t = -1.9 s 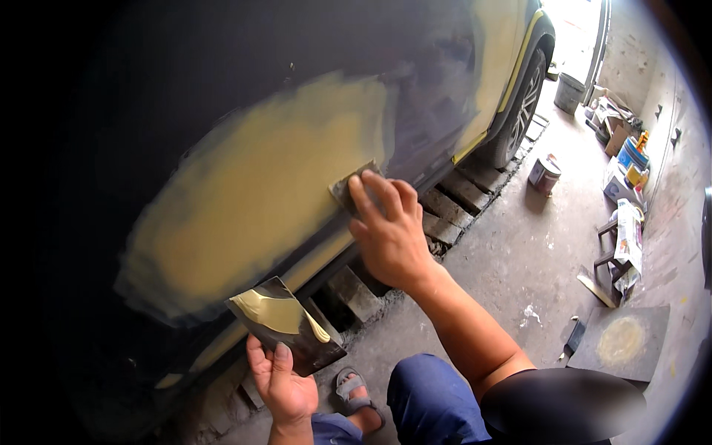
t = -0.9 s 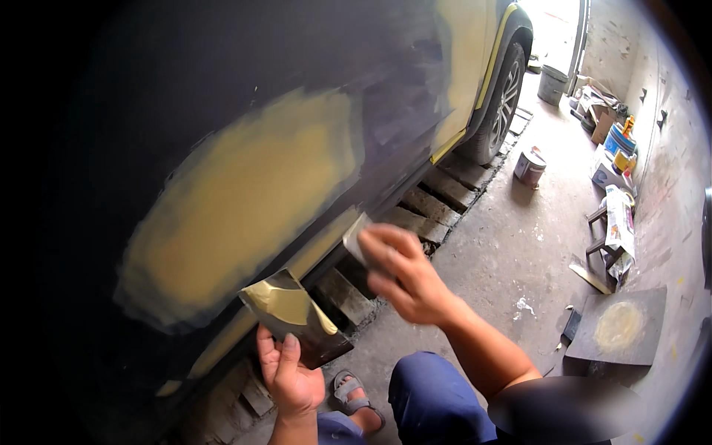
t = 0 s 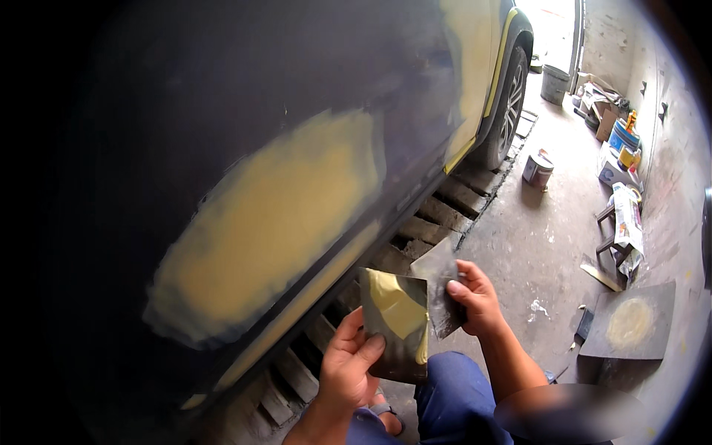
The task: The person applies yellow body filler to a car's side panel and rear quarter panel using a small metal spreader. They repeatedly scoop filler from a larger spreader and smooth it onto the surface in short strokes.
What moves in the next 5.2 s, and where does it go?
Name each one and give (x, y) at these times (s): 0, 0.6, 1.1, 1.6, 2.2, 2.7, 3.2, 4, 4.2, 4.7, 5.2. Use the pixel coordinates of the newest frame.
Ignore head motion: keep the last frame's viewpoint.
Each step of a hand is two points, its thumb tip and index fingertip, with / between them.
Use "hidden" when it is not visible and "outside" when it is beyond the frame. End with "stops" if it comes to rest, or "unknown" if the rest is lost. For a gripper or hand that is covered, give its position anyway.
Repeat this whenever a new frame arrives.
larger metal spreader with yellow filler: (395, 325) (413, 363) (411, 361) (458, 375) (655, 376) hidden hidden hidden hidden (590, 22) (559, 9)
small metal spreader: (441, 286) (404, 311) (402, 307) (469, 342) (673, 337) hidden hidden hidden (645, 45) (632, 57) (600, 36)
left hand: (379, 337)/(375, 300) (394, 375)/(395, 348) (389, 376)/(392, 358) (443, 378)/(458, 362) (643, 410)/(640, 355) unknown
right hand: (447, 287)/(442, 267) (315, 138)/(365, 129) (447, 197)/(450, 188) (481, 344)/(478, 345) (684, 335)/(670, 304) unknown

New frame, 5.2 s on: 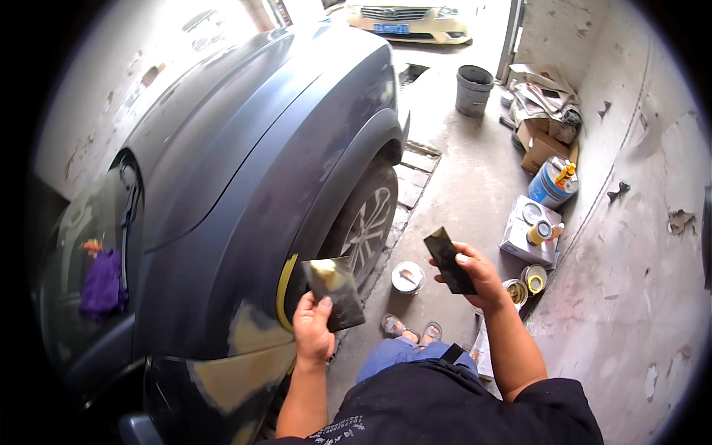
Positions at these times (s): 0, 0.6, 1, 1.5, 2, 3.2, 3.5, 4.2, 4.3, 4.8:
larger metal spreader with yellow filler: (334, 293) (307, 165) (307, 109) (290, 119) (293, 116) (295, 111) (291, 115) (317, 105) (348, 105) (377, 88)
small metal spreader: (449, 261) (446, 175) (423, 121) (391, 92) (390, 99) (381, 105) (385, 104) (388, 104) (398, 93) (405, 96)
left hand: (328, 299)/(328, 287) (299, 167)/(299, 160) (300, 109)/(298, 103) (287, 116)/(281, 109) (287, 111)/(286, 106) (292, 107)/(292, 105) (286, 109)/(285, 107) (314, 102)/(312, 99) (344, 102)/(342, 100) (382, 92)/(375, 89)
right hand: (460, 258)/(442, 245) (453, 169)/(438, 165) (423, 117)/(413, 117) (393, 96)/(391, 93) (392, 104)/(391, 98) (380, 114)/(382, 103) (387, 113)/(387, 103) (392, 114)/(389, 103) (408, 104)/(399, 94) (415, 108)/(411, 94)

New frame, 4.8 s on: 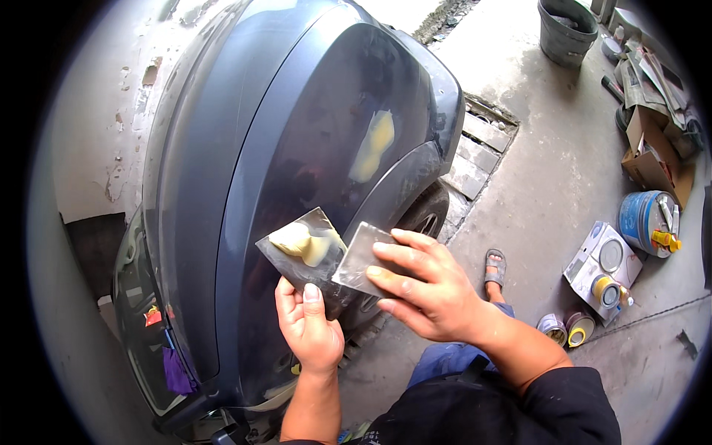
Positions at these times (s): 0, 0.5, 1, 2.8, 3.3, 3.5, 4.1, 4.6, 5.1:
larger metal spreader with yellow filler: (307, 258) (298, 240) (219, 240) (210, 247) stops
small metal spreader: (369, 261) (338, 256) (403, 144) (383, 146) (395, 134) (389, 135) (370, 181) (357, 185) (394, 112)
left hand: (309, 289)/(302, 262) (321, 287)/(305, 256) (219, 262)/(203, 238) (209, 264)/(195, 236) stops
right hand: (386, 301)/(376, 272) (359, 303)/(349, 265) (405, 169)/(409, 144) (385, 163)/(391, 143) (396, 155)/(401, 138) (389, 150)/(395, 135) (370, 192)/(379, 172) (350, 204)/(365, 179) (395, 128)/(399, 113)

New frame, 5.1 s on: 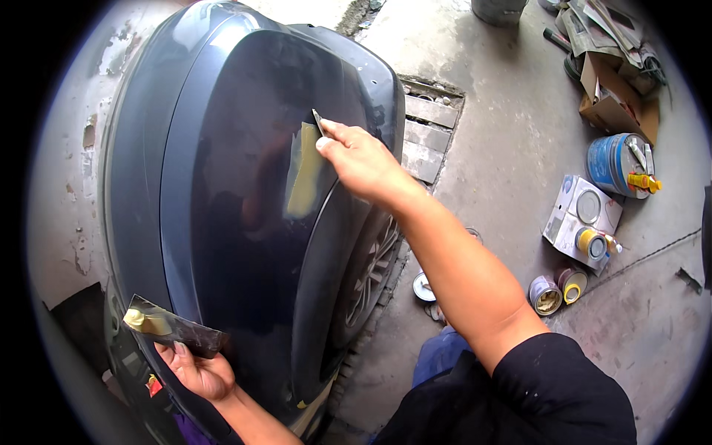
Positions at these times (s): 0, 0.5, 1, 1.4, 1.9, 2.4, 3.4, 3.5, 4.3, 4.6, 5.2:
small metal spreader: (319, 125) (300, 224) (297, 173) (320, 141) (307, 228) (304, 188) (310, 122) (312, 146) (320, 157) (331, 155) (301, 235)
right hand: (324, 145)/(327, 124) (310, 247)/(309, 209) (303, 205)/(298, 167) (326, 179)/(321, 144) (315, 258)/(303, 226) (309, 222)/(304, 184) (325, 163)/(315, 125) (327, 180)/(316, 145) (330, 187)/(327, 152) (340, 182)/(337, 150) (310, 256)/(311, 220)

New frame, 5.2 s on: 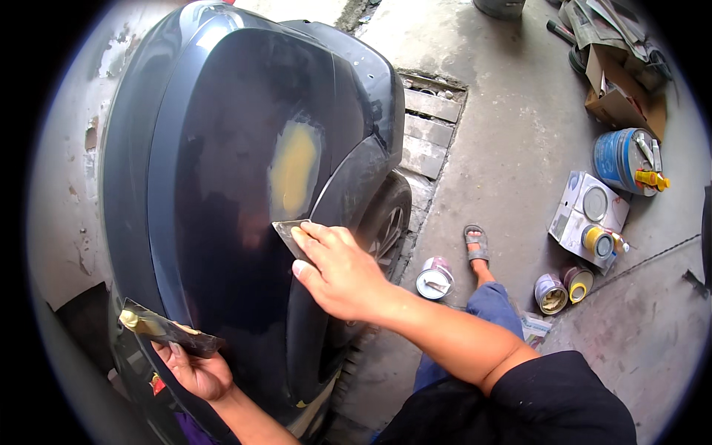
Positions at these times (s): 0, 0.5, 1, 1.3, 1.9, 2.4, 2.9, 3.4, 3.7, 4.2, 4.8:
larger metal spreader with yellow filler: (170, 328) (171, 329) (231, 309) (232, 310) (183, 324) (180, 342) (180, 341) (180, 342) (181, 342) (181, 339) (182, 336)
small metal spreader: (293, 237) (289, 200) (300, 341) (332, 300) (336, 142) (316, 141) (310, 128) (306, 181) (297, 211) (313, 140) (290, 237)
left hand: (174, 346)/(155, 324) (175, 348)/(155, 326) (245, 344)/(227, 313) (244, 346)/(222, 316) (185, 352)/(167, 332) (181, 360)/(163, 338) (183, 361)/(164, 338) unknown
right hand: (302, 258)/(304, 221) (293, 229)/(298, 192) (346, 372)/(307, 344) (366, 337)/(340, 312) (346, 171)/(343, 141) (325, 164)/(328, 136) (320, 149)/(323, 127) (305, 206)/(316, 178) (292, 236)/(307, 208) (318, 166)/(326, 141) (290, 266)/(296, 228)

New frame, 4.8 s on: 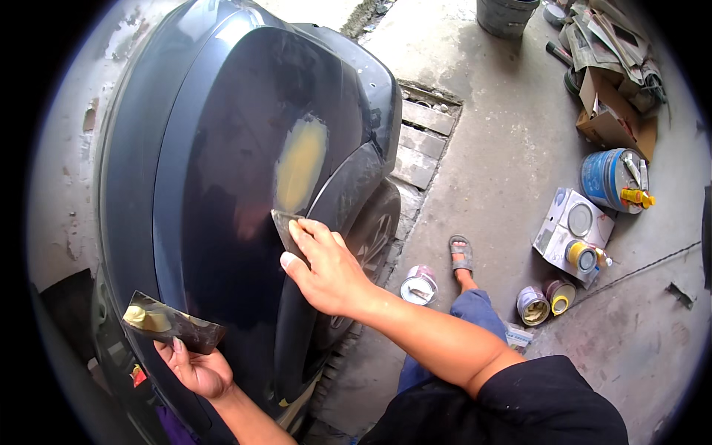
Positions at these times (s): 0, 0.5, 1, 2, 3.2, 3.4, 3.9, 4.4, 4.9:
larger metal spreader with yellow filler: (174, 323) (218, 304) (212, 328) (274, 371) (325, 389) (346, 369) (396, 319) (333, 279) (344, 311)
small metal spreader: (288, 231) (294, 233) (293, 181) (370, 359) (402, 343) (432, 352) (416, 229) (379, 241) (353, 158)
left hand: (175, 343)/(159, 320) (218, 327)/(201, 298) (213, 348)/(199, 325) (273, 385)/(264, 362) (360, 402)/(324, 375) (395, 359)/(392, 330) (374, 334)/(362, 292) (344, 311)/(324, 282) (350, 327)/(331, 308)
right hand: (287, 259)/(295, 224) (324, 255)/(309, 218) (294, 208)/(300, 170) (387, 367)/(357, 339) (434, 345)/(411, 306) (466, 342)/(419, 297) (474, 240)/(418, 243) (415, 270)/(381, 257) (368, 186)/(355, 154)

